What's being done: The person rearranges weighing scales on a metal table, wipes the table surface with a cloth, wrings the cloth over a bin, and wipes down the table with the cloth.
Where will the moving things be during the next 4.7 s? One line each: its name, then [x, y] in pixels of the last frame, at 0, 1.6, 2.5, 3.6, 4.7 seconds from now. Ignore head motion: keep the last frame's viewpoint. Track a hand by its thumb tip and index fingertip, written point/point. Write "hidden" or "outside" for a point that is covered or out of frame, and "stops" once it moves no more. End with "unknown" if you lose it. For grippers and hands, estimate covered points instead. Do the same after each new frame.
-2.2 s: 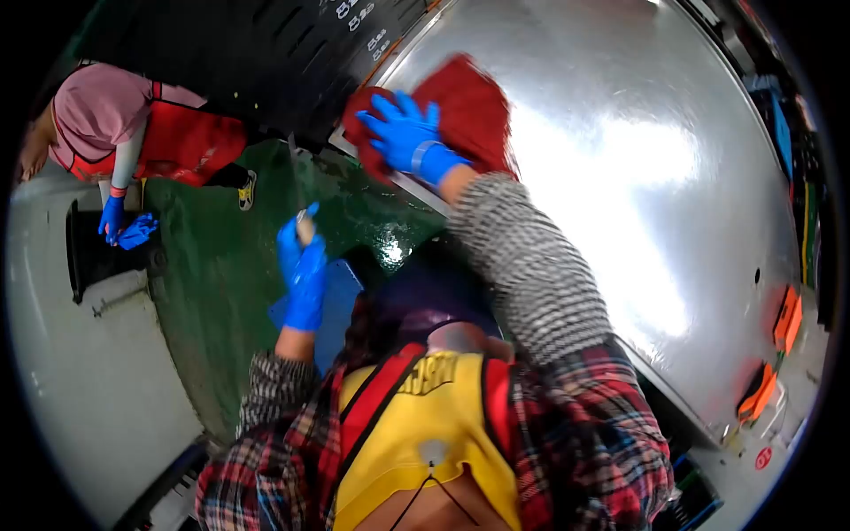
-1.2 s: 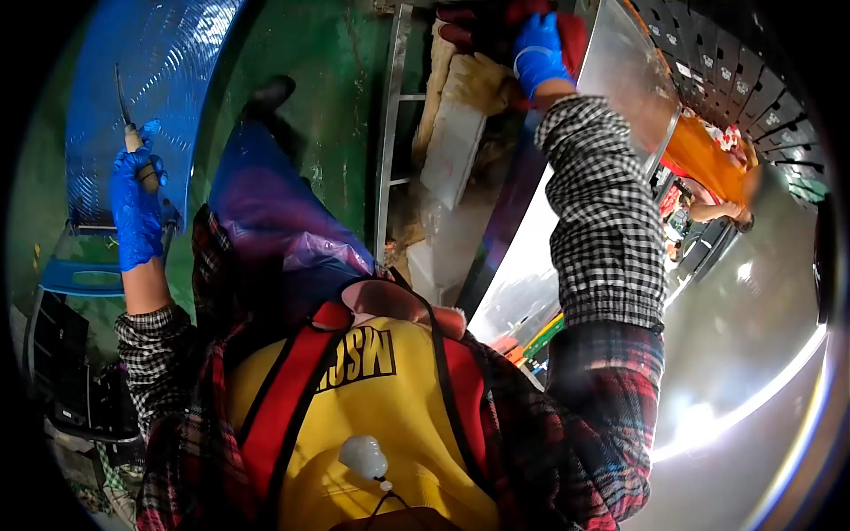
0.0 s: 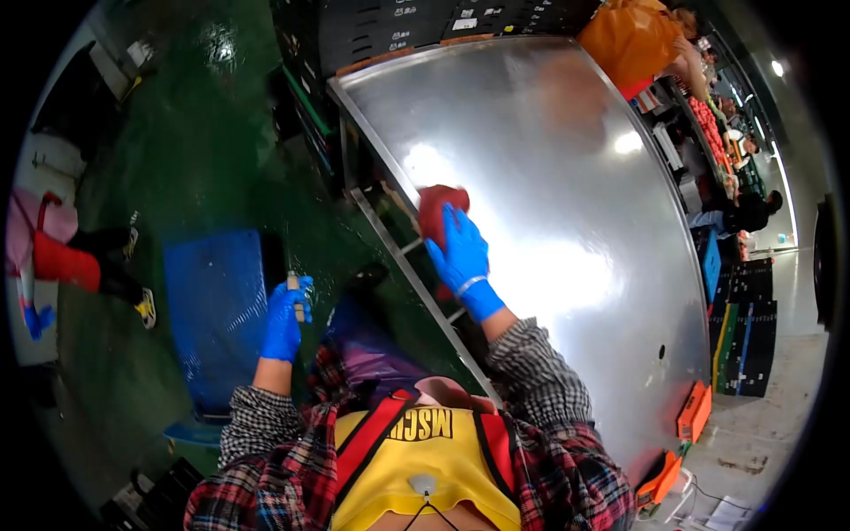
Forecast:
dark red cloth: [441, 219] hidden [559, 520] outside [706, 463]
left hand: [300, 287]/[306, 277] outside/[631, 529] outside/[630, 513] [616, 516]/[632, 503] [640, 521]/[633, 523]
right hand: [432, 240]/[451, 203] outside [584, 516]/[586, 503] outside [709, 450]/[714, 448]

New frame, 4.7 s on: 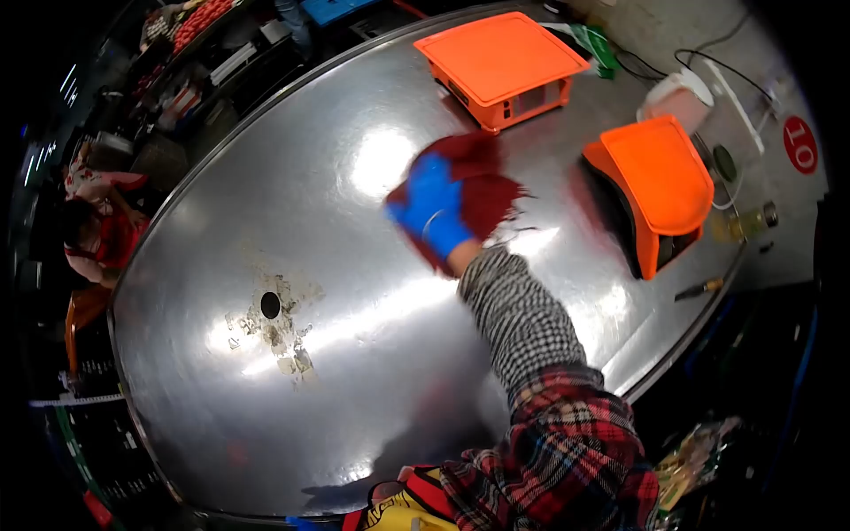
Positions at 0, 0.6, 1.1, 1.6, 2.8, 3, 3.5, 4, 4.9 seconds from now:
dark red cloth: [471, 192] [380, 117] [268, 348] [371, 366] [225, 431] [279, 480] [187, 386] [173, 463] [242, 312]
left hand: [299, 501]/[291, 506] [283, 507]/[301, 516] [282, 504]/[302, 514] [281, 503]/[301, 515] [234, 528]/[232, 521] outside [203, 505]/[199, 504] [156, 452]/[147, 447] [158, 437]/[146, 432]
right hand: [398, 208]/[423, 170] [344, 123]/[366, 94] [288, 366]/[271, 361] [381, 421]/[357, 390] [240, 442]/[227, 432] [304, 499]/[290, 501] [194, 396]/[184, 381] [181, 470]/[175, 469] [238, 309]/[238, 295]

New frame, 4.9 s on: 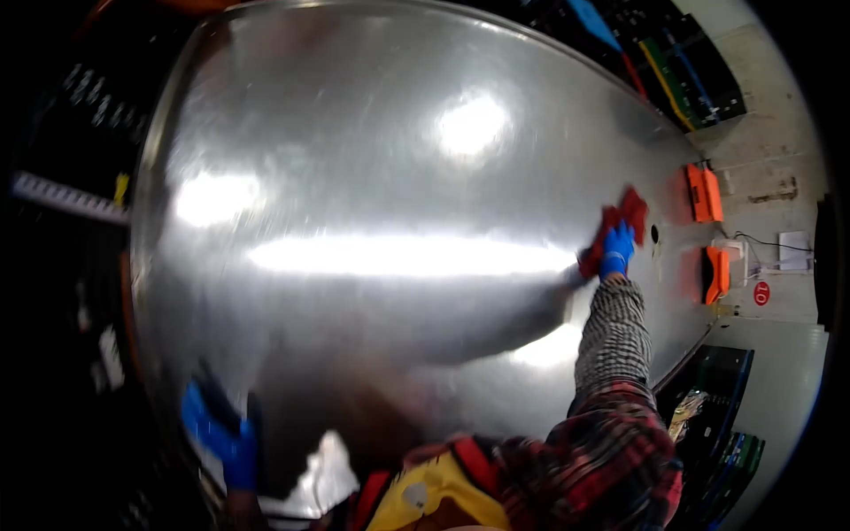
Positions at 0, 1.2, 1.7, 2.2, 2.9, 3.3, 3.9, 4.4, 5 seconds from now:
dark red cloth: [615, 228] [664, 288] [649, 361] [655, 241] [698, 239] [658, 140] [668, 259] [687, 288] [673, 244]
left hand: [245, 400]/[192, 382] [681, 319]/[685, 295] [641, 390]/[649, 363] [654, 244]/[647, 230] [622, 328]/[619, 309] [629, 334]/[616, 318] [638, 294]/[625, 285] [692, 304]/[696, 284] [622, 427]/[612, 426]
right hand: [606, 221]/[616, 212] [656, 301]/[655, 295] [647, 367]/[648, 358] [663, 235]/[662, 226] [684, 220]/[693, 212] [641, 120]/[644, 111] [670, 267]/[668, 270] [693, 296]/[693, 271] [669, 245]/[672, 229]

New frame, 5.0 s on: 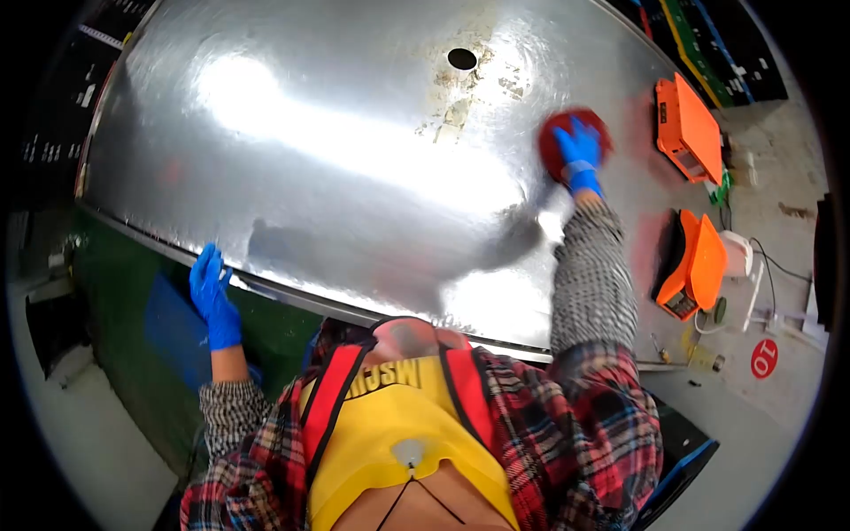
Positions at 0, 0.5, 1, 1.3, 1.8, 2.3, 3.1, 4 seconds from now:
dark red cloth: [571, 141] [466, 234] [214, 179] [149, 170] [63, 275] [57, 278] [47, 310] hidden
left hand: [215, 257]/[209, 244] [157, 301]/[160, 291] [165, 324]/[168, 320] [150, 328]/[150, 325] [43, 284]/[43, 264] [51, 301]/[51, 275] [38, 313]/[39, 299] unknown
right hand: [553, 134]/[572, 119] [459, 258]/[466, 227] [228, 207]/[208, 194] [140, 175]/[136, 169] [66, 280]/[64, 274] [60, 275]/[60, 278] [33, 315]/[28, 316] unknown

